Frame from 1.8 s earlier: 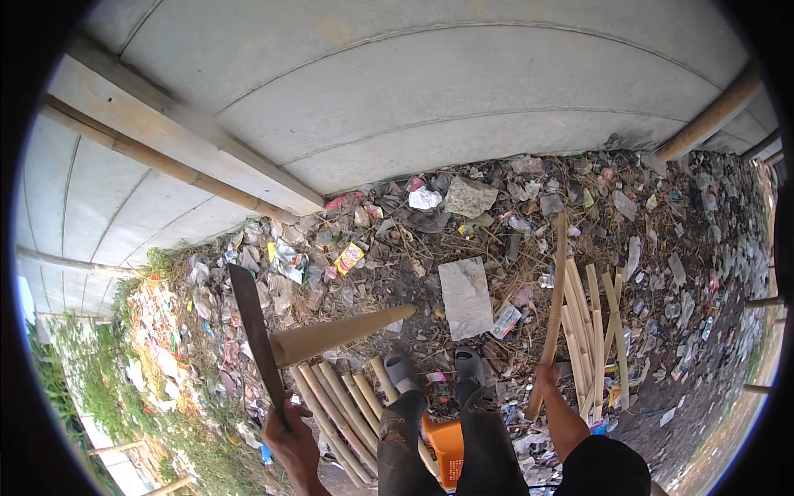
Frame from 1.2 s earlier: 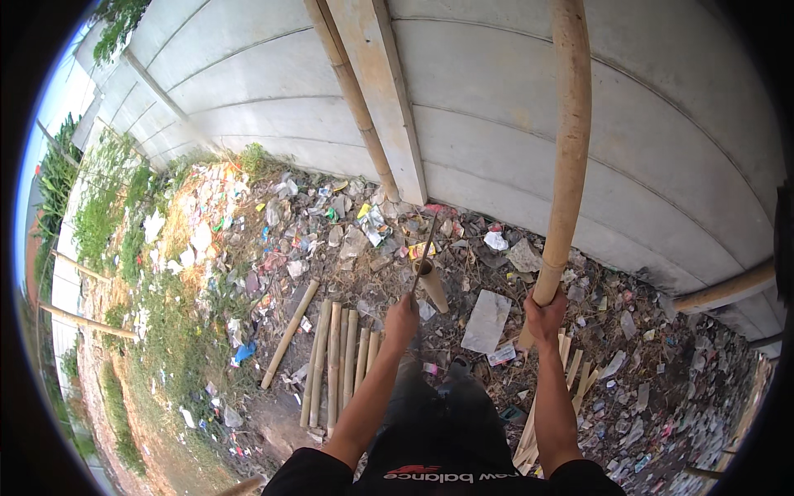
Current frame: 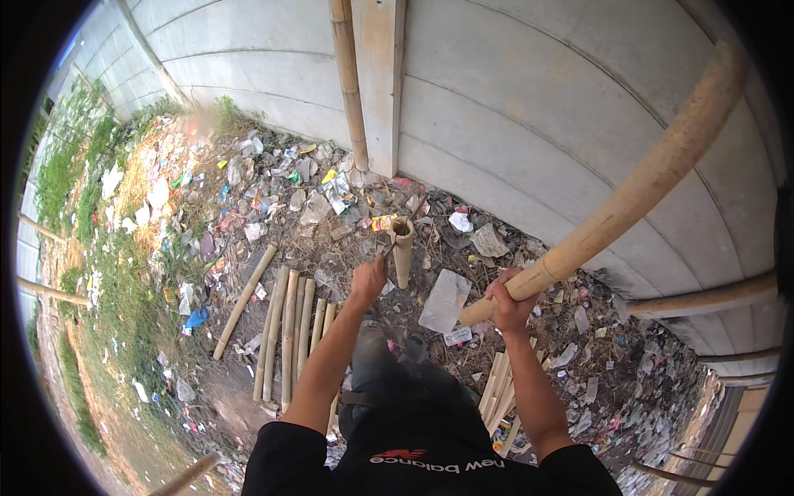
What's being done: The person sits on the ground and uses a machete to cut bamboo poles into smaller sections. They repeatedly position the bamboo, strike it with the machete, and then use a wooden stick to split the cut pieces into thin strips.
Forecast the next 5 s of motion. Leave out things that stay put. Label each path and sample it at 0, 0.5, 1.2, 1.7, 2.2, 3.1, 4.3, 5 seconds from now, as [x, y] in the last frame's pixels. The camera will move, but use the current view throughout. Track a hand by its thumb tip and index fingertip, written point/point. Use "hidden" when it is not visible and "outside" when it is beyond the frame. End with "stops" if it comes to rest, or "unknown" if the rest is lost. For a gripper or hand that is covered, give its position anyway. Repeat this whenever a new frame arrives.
machete: [388, 249] [391, 256] [398, 254] [410, 254] [412, 252] [403, 253] [410, 264] [400, 282]
long wooden striking stick: [627, 208] [533, 174] [526, 183] [457, 264] [473, 227] [468, 234] [490, 236] [441, 315]
pale bamboo section: [402, 254] [404, 248] [412, 233] [432, 220] [436, 213] [405, 244] [448, 211] [448, 206]
left hand: [385, 263]/[379, 264] [388, 267]/[385, 268] [393, 260]/[389, 262] [405, 260]/[402, 260] [407, 257]/[404, 259] [385, 277]/[383, 283] [405, 274]/[403, 273] [400, 289]/[399, 292]
right hand: [496, 284]/[502, 285] [493, 269]/[495, 271] [493, 259]/[495, 259] [466, 322]/[468, 323] [459, 305]/[462, 304] [471, 300]/[473, 301] [462, 303]/[464, 300] [457, 350]/[458, 350]

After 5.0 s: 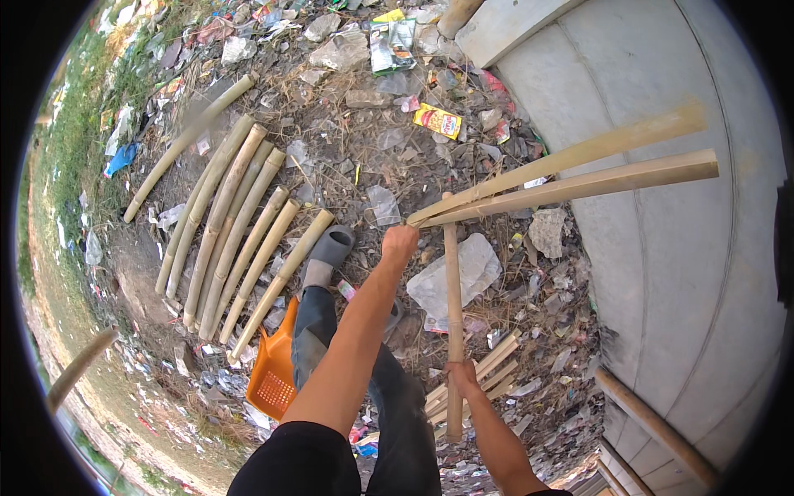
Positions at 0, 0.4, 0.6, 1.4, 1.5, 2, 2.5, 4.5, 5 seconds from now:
machete: [418, 224] [405, 238] [388, 254] [238, 270] [231, 283] [201, 302] [211, 294] [420, 323] [395, 302]
long wooden striking stick: [454, 316] [525, 325] [514, 328] stops
pale bamboo section: [564, 174] [536, 169] [536, 169] [543, 171] [542, 171] [548, 177] [614, 344] [442, 384] [442, 384]
pale bamboo section: [280, 281] [280, 281] [280, 281] [280, 281] [280, 281] [280, 281] [280, 281] [280, 281] [301, 238]
left hand: [412, 236]/[408, 238] [390, 253]/[387, 255] [382, 261]/[378, 262] [228, 296]/[227, 313] [217, 311]/[216, 325] [189, 324]/[186, 338] [194, 319]/[187, 329] [327, 282]/[320, 283] [307, 240]/[302, 223]
right hand: [445, 368]/[446, 369] [497, 351]/[511, 346] [500, 301]/[515, 291] [516, 149]/[552, 180] [515, 148]/[546, 174] [517, 164]/[529, 176] [598, 329]/[609, 328] [400, 324]/[392, 328] [370, 307]/[360, 312]

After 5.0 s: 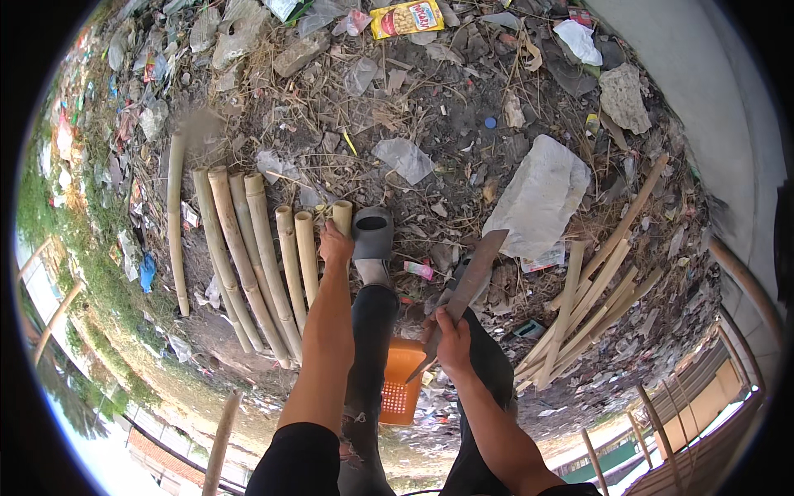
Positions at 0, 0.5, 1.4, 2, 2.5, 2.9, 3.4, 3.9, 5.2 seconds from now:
machete: [469, 285] [474, 317] [697, 445] hidden hidden hidden hidden hidden hidden
pale bamboo section: [341, 236] [294, 333] hidden hidden hidden hidden hidden hidden hidden
left hand: [345, 240]/[329, 225] [316, 313]/[291, 295] unknown
right hand: [440, 309]/[431, 318] [443, 344]/[437, 354] outside/[639, 478] unknown

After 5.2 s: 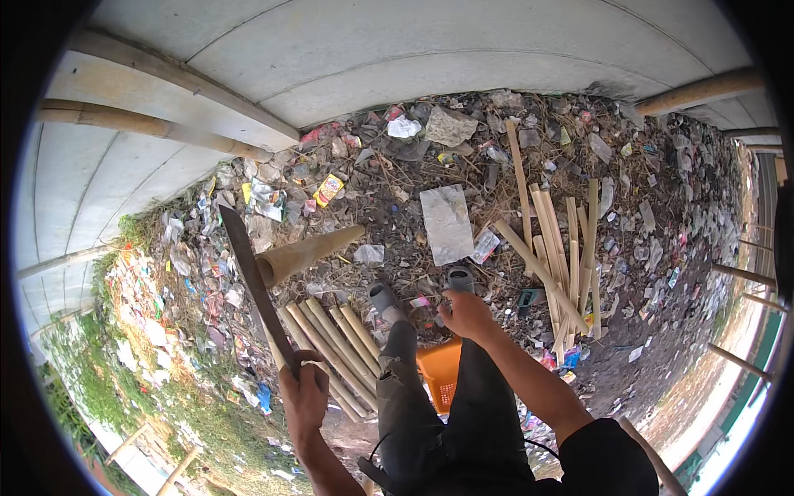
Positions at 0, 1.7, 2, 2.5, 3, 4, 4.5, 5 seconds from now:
machete: [257, 288] [171, 317] [224, 322] [270, 301] [304, 304] [302, 285] [302, 277] [293, 290]
long wooden striking stick: [522, 192] [524, 186] [582, 142] [293, 195] [200, 226] [264, 132] [182, 149] [221, 188]
pale bamboo section: [308, 253] [292, 252] [285, 265] [278, 292] [303, 288] [305, 277] [304, 268] [297, 282]
left hand: [309, 366]/[316, 359] [220, 382]/[233, 373] [273, 368]/[277, 371] [310, 347]/[321, 350] [333, 343]/[338, 343] [328, 332]/[331, 333] [331, 323]/[334, 325] [324, 335]/[328, 337]
right hand: [443, 310]/[448, 296] [521, 237]/[532, 225] [545, 233]/[552, 219] [367, 346]/[384, 327] [293, 309]/[296, 283] [293, 288]/[303, 253] [297, 434]/[297, 410] [376, 361]/[391, 341]

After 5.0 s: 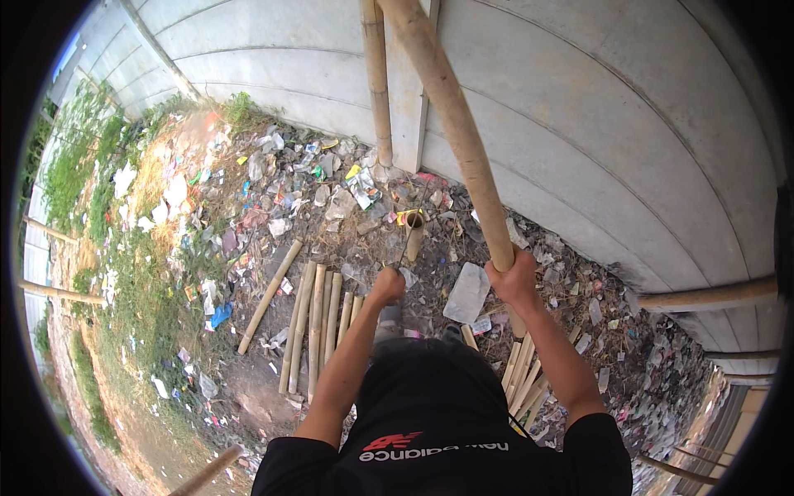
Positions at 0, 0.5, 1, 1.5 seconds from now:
machete: [407, 239] [412, 243] [408, 215] [417, 228]
long wooden striking stick: [473, 167] [487, 249] [617, 202] [487, 266]
pale bamboo section: [414, 237] [422, 238] [418, 230] [430, 230]
left hand: [403, 276]/[397, 282] [405, 265]/[398, 264] [393, 238]/[385, 237] [405, 238]/[399, 237]
right hand: [494, 265]/[502, 262] [489, 311]/[497, 282] [583, 281]/[608, 238] [489, 290]/[499, 280]

